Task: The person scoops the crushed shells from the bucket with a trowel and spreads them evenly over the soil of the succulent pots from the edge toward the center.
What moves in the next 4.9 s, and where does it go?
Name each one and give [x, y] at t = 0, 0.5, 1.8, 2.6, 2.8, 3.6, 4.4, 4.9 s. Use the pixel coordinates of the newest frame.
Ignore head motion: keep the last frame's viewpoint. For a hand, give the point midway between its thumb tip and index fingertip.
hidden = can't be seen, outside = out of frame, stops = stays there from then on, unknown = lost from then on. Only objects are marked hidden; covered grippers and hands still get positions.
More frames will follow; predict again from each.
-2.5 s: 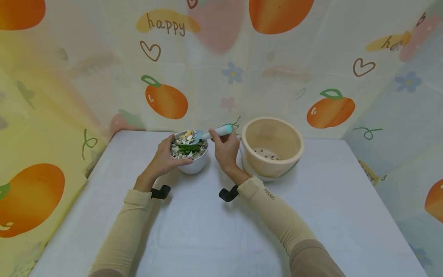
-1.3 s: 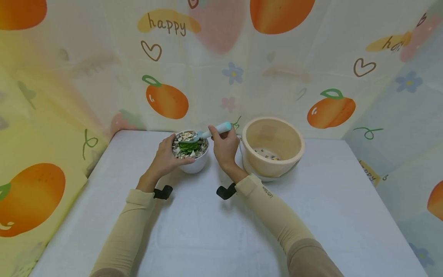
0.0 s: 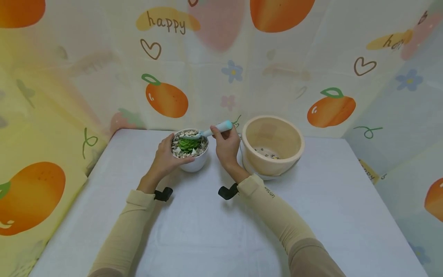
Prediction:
light blue trowel: [208, 132] [204, 132] [207, 133] [209, 130] [211, 129] [214, 131] [215, 133] [219, 131]
right hand: [210, 126] [205, 128] [207, 129] [213, 121] [215, 121] [218, 122] [219, 123] [223, 121]

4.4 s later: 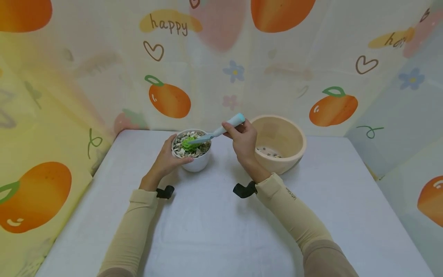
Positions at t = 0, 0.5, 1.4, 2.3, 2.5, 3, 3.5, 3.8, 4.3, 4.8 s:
light blue trowel: [217, 132] [221, 131] [239, 123] [263, 112] [270, 107] [287, 105] [296, 109] [294, 114] [285, 121] [280, 125]
right hand: [221, 122] [225, 121] [243, 110] [268, 98] [276, 93] [295, 90] [301, 95] [297, 101] [288, 107] [282, 114]

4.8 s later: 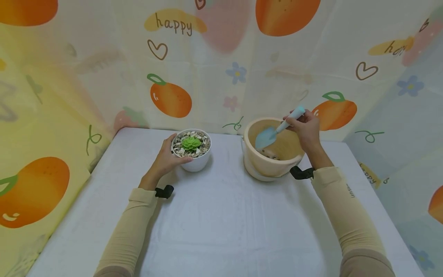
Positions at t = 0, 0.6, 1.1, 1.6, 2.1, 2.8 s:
light blue trowel: [280, 128] [272, 137] [271, 139] [273, 142] [276, 147] [277, 148]
right hand: [283, 116] [270, 127] [268, 132] [272, 138] [281, 136] [283, 138]

